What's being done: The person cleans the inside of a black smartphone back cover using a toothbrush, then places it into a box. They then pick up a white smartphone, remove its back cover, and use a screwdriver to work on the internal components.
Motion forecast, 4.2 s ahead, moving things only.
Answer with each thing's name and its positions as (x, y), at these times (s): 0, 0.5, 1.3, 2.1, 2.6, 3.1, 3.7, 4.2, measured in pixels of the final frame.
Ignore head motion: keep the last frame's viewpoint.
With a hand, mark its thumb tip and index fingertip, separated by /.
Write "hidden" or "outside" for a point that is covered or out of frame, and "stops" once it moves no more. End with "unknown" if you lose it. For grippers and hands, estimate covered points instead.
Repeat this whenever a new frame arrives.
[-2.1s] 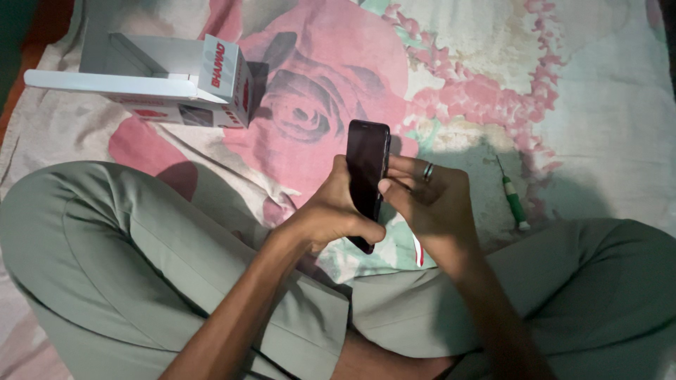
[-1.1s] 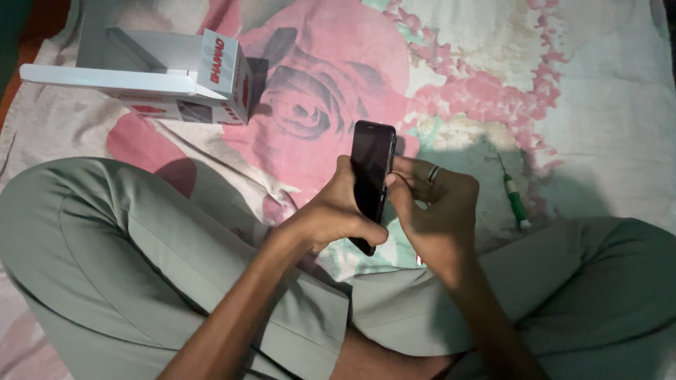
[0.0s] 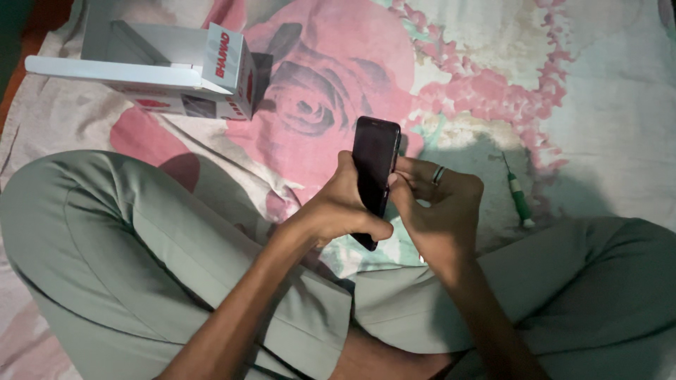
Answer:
black smartphone: (375, 179) (379, 182) (393, 189) (378, 189) (383, 182) (381, 184) (377, 167) (381, 173)
left hand: (386, 228)/(365, 176) (382, 237)/(374, 178) (401, 242)/(385, 175) (359, 173)/(372, 165) (371, 178)/(382, 170) (354, 176)/(359, 161) (380, 174)/(386, 153) (379, 177)/(394, 156)
right hand: (397, 177)/(393, 157) (399, 180)/(402, 168) (406, 164)/(408, 158) (369, 178)/(373, 163) (378, 188)/(386, 190) (375, 184)/(370, 169) (394, 182)/(392, 168) (390, 184)/(388, 175)

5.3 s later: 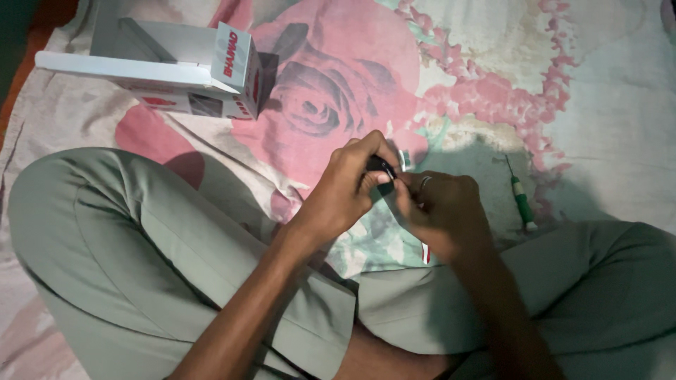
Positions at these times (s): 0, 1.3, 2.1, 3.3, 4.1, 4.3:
black smartphone: (386, 174) (385, 188) (389, 169) (399, 174) (364, 261) (390, 278)
left hand: (384, 176)/(389, 165) (374, 182)/(379, 167) (360, 177)/(370, 160) (345, 179)/(333, 162) (318, 233)/(337, 232) (357, 250)/(377, 238)
right hand: (396, 189)/(397, 184) (382, 185)/(389, 184) (395, 176)/(391, 166) (443, 184)/(451, 188) (397, 314)/(416, 265) (432, 326)/(420, 301)

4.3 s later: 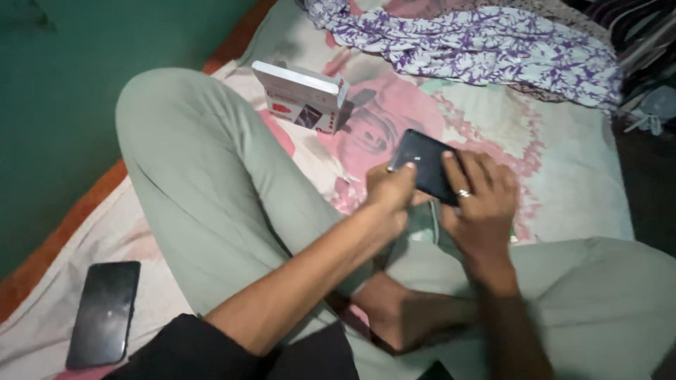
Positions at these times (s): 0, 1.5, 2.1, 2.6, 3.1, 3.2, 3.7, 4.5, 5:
black smartphone: (431, 167) (461, 95) (397, 103) (402, 110) (382, 128) (380, 125) (379, 132) hidden hidden
white cardboard box with red lettering: (301, 98) (390, 134) (380, 137) (389, 136) (388, 129) (386, 129) (387, 127) (385, 134) (381, 136)
left hand: (415, 157)/(424, 157) (396, 152)/(404, 139) (386, 154)/(391, 142) (378, 158)/(388, 145) (384, 159)/(384, 155) (383, 158)/(384, 153) (378, 159)/(388, 149) (361, 135)/(369, 122) (209, 231)/(192, 219)
right hand: (448, 195)/(449, 154) (464, 118)/(472, 114) (409, 117)/(414, 112) (416, 127)/(420, 121) (398, 135)/(396, 130) (390, 130)/(391, 124) (392, 136)/(389, 135) (410, 157)/(419, 135) (407, 153)/(416, 132)

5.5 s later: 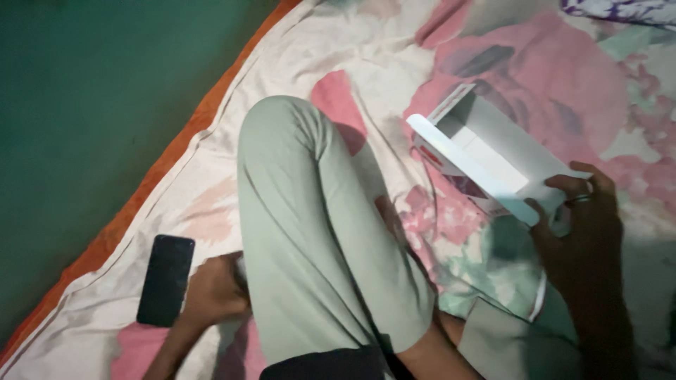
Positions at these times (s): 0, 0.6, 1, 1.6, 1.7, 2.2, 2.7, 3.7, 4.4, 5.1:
white cardboard box with red lettering: (493, 156) (492, 153) (491, 153) (425, 126) stops
white Samsung smartphone: (243, 272) (173, 223) (364, 237) (516, 227) (522, 220) (579, 159) (571, 163) (535, 177) (526, 173) (525, 176)
left hand: (265, 293)/(244, 273) (198, 244)/(188, 250) (362, 283)/(351, 225) (490, 268)/(484, 232) (491, 255)/(489, 228) (553, 178)/(564, 165) (528, 189)/(531, 188) (490, 132)/(550, 149) (489, 134)/(536, 146) (510, 145)/(543, 172)
right hand: (532, 211)/(555, 186) (541, 201)/(565, 160) (519, 213)/(547, 169) (480, 195)/(456, 188) (480, 194)/(457, 192) (565, 208)/(560, 193) (560, 210)/(567, 188) (518, 229)/(539, 204) (511, 231)/(525, 194) (504, 248)/(520, 205)

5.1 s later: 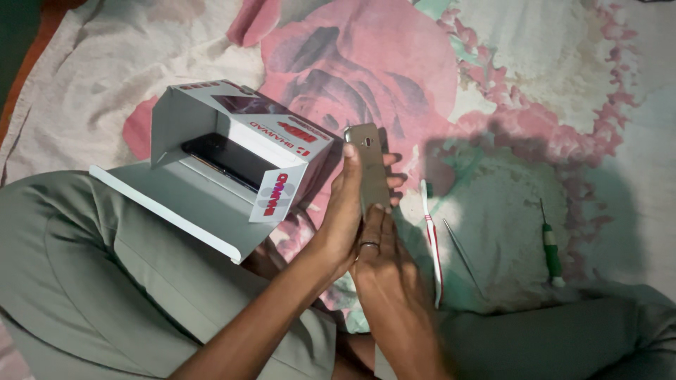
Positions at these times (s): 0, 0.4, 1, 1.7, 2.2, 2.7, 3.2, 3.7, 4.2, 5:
white Samsung smartphone: (365, 182) (368, 186) (367, 188) (363, 195) (376, 194) (369, 195) (368, 197) (382, 201) (386, 208) (383, 211)
gold phone back cover: (369, 182) (372, 186) (371, 188) (406, 179) (509, 195) stops
green screwdriver: (549, 244) (549, 244) (549, 244) (549, 244) (549, 244) (549, 244) (550, 242) (572, 176) (434, 196) (433, 199)
left hand: (343, 148)/(395, 161) (354, 151)/(397, 166) (339, 141)/(397, 160) (336, 142)/(384, 173) (337, 136)/(407, 150) (337, 138)/(400, 169) (334, 136)/(392, 163) (354, 145)/(411, 163) (364, 149)/(419, 178) (364, 152)/(416, 181)
right hand: (380, 260)/(380, 208) (383, 261)/(379, 214) (358, 252)/(384, 186) (404, 228)/(418, 218) (546, 208)/(551, 192) (462, 250)/(471, 244) (546, 257)/(569, 256) (584, 189)/(584, 180) (465, 204)/(463, 195) (463, 204)/(460, 192)

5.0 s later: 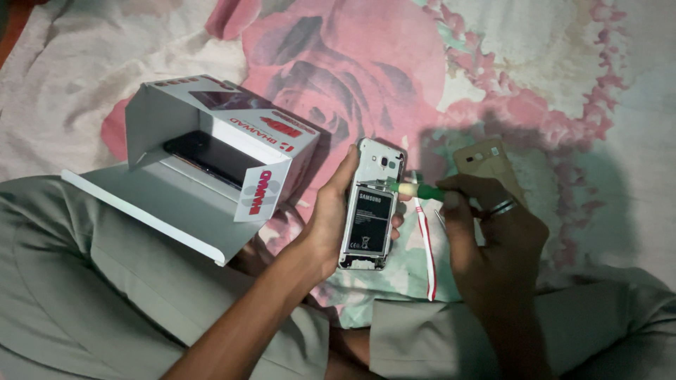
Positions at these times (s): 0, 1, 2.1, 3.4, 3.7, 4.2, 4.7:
white Samsung smartphone: (372, 205) (371, 204) (352, 197) (334, 187) (349, 202) (350, 197) (357, 200)
gold phone back cover: (488, 172) (488, 172) (489, 189) (387, 226) (426, 207) (410, 210) (410, 210)
green screwdriver: (420, 191) (418, 190) (510, 205) (406, 203) (452, 191) (443, 178) (443, 201)
left hand: (350, 144)/(404, 173) (349, 146)/(405, 173) (322, 142)/(374, 175) (317, 124)/(359, 158) (341, 147)/(375, 178) (333, 138)/(379, 165) (336, 135)/(392, 166)
right hand: (451, 194)/(449, 183) (446, 195)/(443, 185) (504, 221)/(529, 204) (414, 215)/(407, 204) (468, 201)/(460, 185) (446, 190)/(448, 170) (456, 202)/(450, 194)

